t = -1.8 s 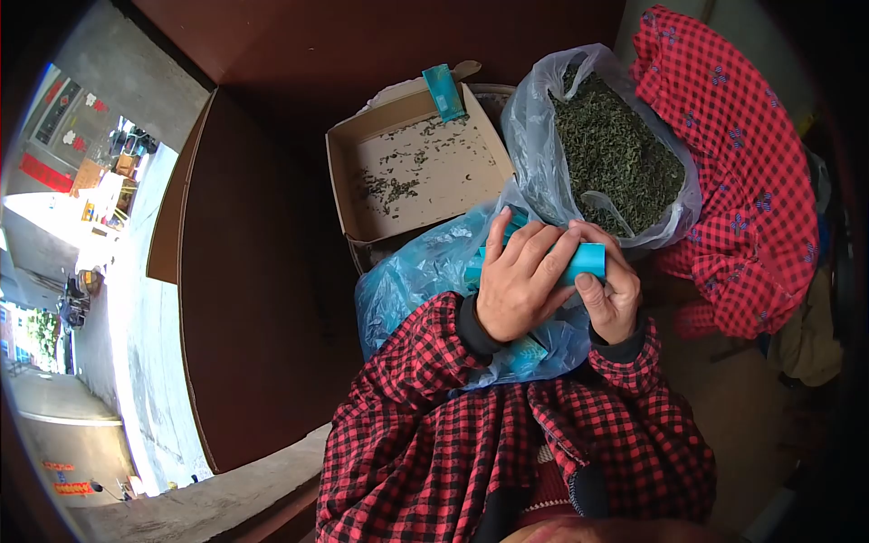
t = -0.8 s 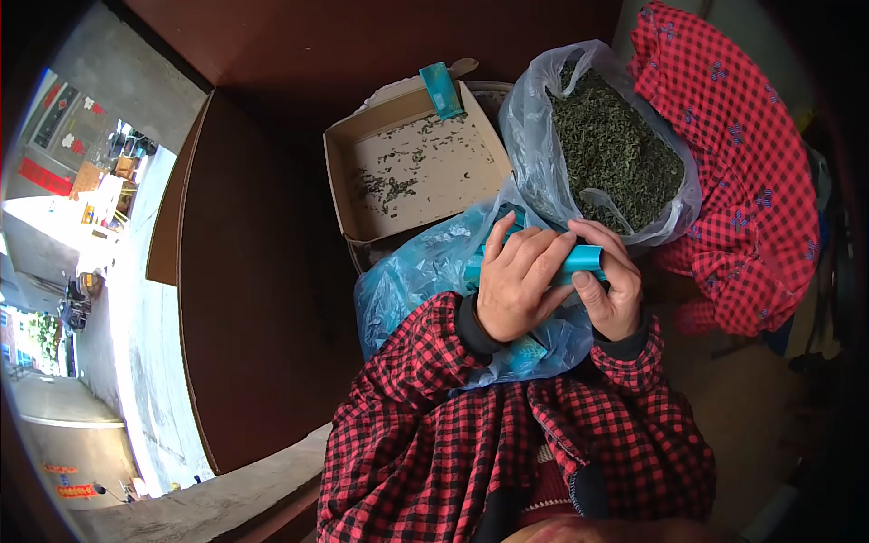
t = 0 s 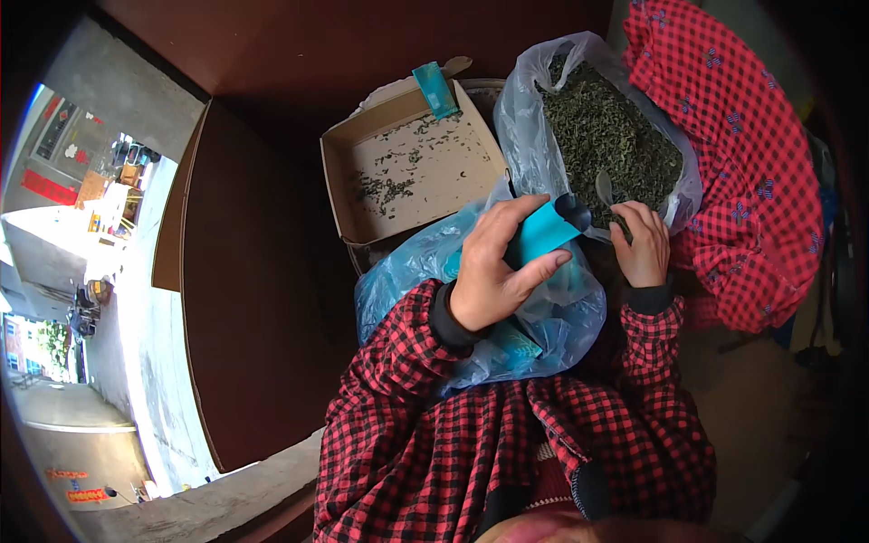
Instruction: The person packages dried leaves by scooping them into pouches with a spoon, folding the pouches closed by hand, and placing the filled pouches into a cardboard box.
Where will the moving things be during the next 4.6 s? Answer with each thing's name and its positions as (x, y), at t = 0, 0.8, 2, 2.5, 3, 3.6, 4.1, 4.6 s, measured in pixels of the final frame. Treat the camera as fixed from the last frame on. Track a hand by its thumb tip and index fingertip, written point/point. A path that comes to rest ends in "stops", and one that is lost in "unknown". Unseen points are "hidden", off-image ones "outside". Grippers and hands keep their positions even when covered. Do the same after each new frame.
teal foil pouch: (546, 231) (592, 214) (573, 195) (587, 177) (610, 187) (589, 184) stops
clear plastic spoon: (607, 194) (614, 209) (619, 176) (631, 163) (640, 211) (630, 161) (630, 155) (621, 182)
left hand: (565, 259)/(538, 197) (614, 244)/(595, 198) (585, 216)/(558, 177) (602, 201)/(574, 160) (623, 210)/(598, 162) (600, 206)/(575, 166) stops
right hand: (616, 225)/(617, 206) (618, 215)/(616, 203) (648, 192)/(644, 182) (654, 195)/(650, 177) (659, 214)/(658, 208) (657, 184)/(655, 177) (657, 190)/(654, 179) (640, 184)/(642, 181)

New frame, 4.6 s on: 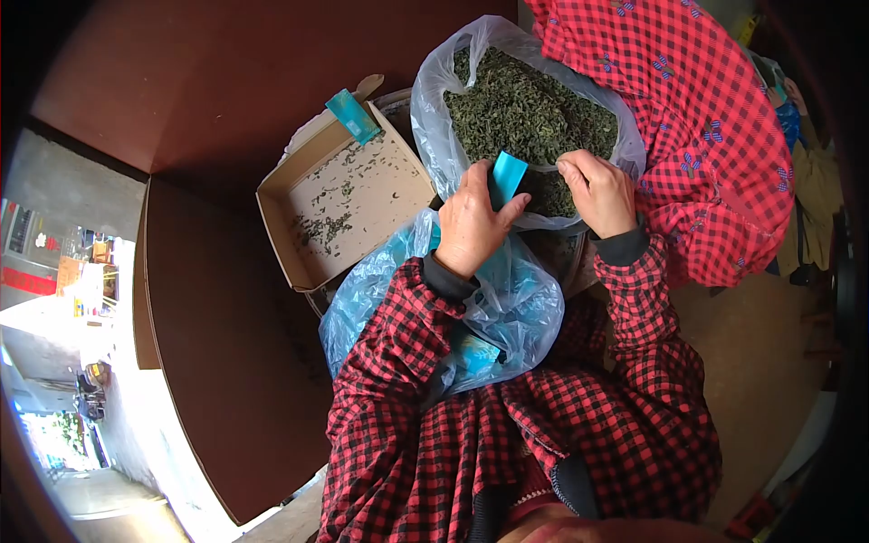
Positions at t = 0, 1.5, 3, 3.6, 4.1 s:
clear plastic spoon: (545, 168) (539, 199) (545, 186) (542, 154) (531, 146)
right hand: (566, 164)/(569, 160) (556, 194)/(556, 190) (573, 178)/(574, 173) (568, 153)/(570, 146) (567, 156)/(566, 147)

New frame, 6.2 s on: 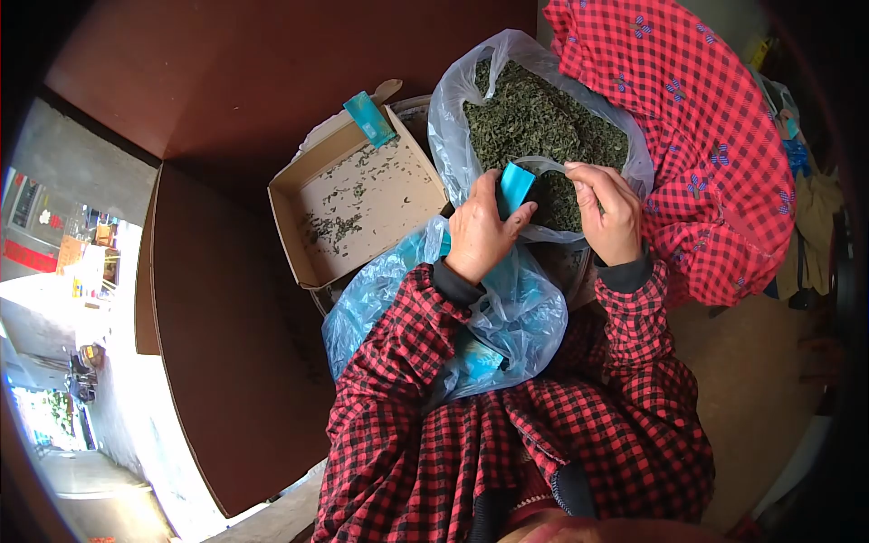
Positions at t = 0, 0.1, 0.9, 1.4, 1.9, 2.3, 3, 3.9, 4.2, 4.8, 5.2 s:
teal foil pouch: hidden hidden (514, 191) (514, 189) (513, 189) (513, 189) (511, 191) (509, 195) (507, 194) (519, 208) (535, 189)
clear plastic spoon: (546, 164) (547, 163) (550, 164) (545, 160) (546, 161) (556, 194) (554, 161) (542, 172) (557, 160) hidden hidden
right hand: (578, 177)/(576, 168) (580, 177)/(578, 168) (578, 165)/(583, 162) (582, 179)/(582, 168) (582, 181)/(577, 172) (580, 190)/(580, 185) (583, 172)/(583, 162) (582, 183)/(574, 180) (595, 181)/(588, 175) (516, 228)/(529, 186) (541, 192)/(545, 181)

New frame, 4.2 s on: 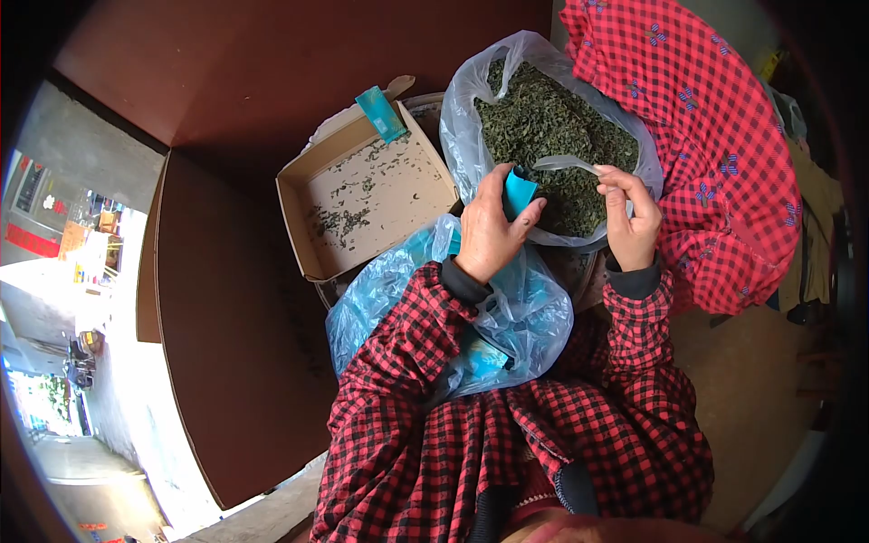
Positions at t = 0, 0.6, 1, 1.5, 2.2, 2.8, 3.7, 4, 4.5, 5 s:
teal foil pouch: (519, 194) (531, 208) (548, 190) (552, 186) (488, 179) (389, 203) (388, 195) (394, 210) (398, 211) (400, 218)
clear plastic spoon: (569, 163) hidden hidden hidden hidden (555, 218) stops
left hand: (541, 205)/(507, 164) (548, 216)/(516, 163) (566, 211)/(517, 133) (550, 204)/(531, 149) (489, 198)/(474, 159) (396, 204)/(390, 188) (403, 210)/(400, 190) (414, 218)/(413, 205) (416, 220)/(415, 203) (420, 224)/(419, 201)
right hand: (606, 185)/(599, 179) (528, 228)/(542, 186) (554, 193)/(558, 183) (564, 192)/(566, 168) (517, 191)/(513, 164) (395, 191)/(387, 174) (408, 203)/(398, 182) (409, 208)/(387, 192) (409, 209)/(400, 202) (420, 223)/(415, 221)

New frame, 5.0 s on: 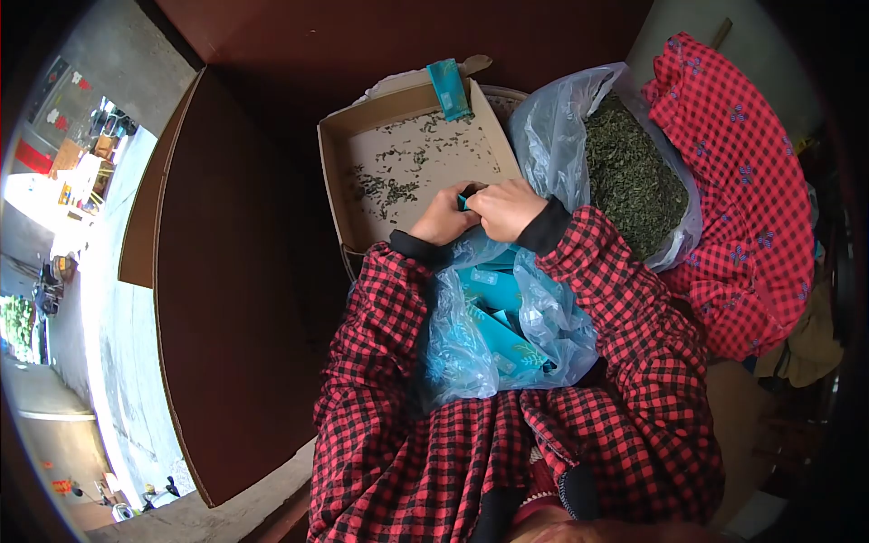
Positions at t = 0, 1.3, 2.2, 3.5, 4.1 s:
teal foil pouch: (466, 202) (479, 191) (501, 241) (515, 241) (508, 241)
teal foil pouch: (448, 90) (448, 90) (439, 150) (463, 106) (458, 103)
left hand: (484, 214)/(487, 190) (477, 188)/(479, 189) (426, 157)/(399, 143) (460, 82)/(463, 54) (459, 70)/(470, 57)
right hand: (489, 213)/(481, 210) (490, 178)/(495, 173) (541, 241)/(548, 234) (544, 251)/(552, 240) (538, 252)/(547, 241)

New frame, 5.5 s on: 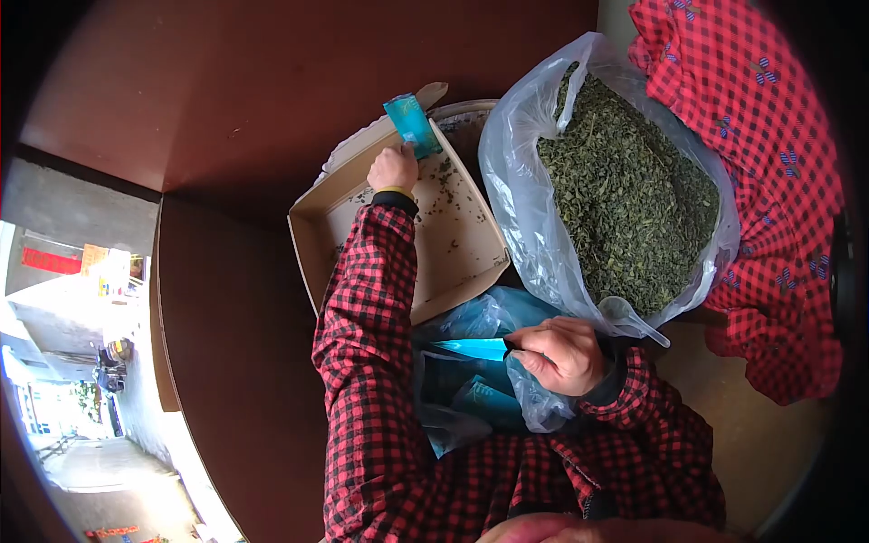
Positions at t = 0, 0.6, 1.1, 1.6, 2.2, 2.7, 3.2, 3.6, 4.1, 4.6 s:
teal foil pouch: (472, 349) (476, 327) (407, 155) (414, 136) stops
teal foil pouch: hidden hidden hidden hidden hidden hidden hidden hidden (576, 382) (549, 395)
blue plastic bag of pouches: (486, 372) (486, 372) (486, 372) (486, 372) (486, 372) (486, 372) (492, 393) (491, 397) (476, 451) (476, 451)
left hand: (408, 142)/(403, 155) (490, 339)/(499, 306) (403, 142)/(413, 140) (418, 153)/(407, 156) (415, 149)/(404, 157) (433, 237)/(437, 234) (548, 430)/(555, 404) (510, 410)/(509, 391) (556, 427)/(501, 381) (561, 424)/(519, 363)
right hand: (515, 351)/(523, 342) (523, 331)/(530, 319) (562, 343)/(555, 330) (563, 327)/(553, 316) (563, 332)/(553, 323) (674, 336)/(680, 319) (586, 441)/(581, 431) (575, 399)/(570, 383) (550, 426)/(551, 401) (524, 446)/(534, 422)

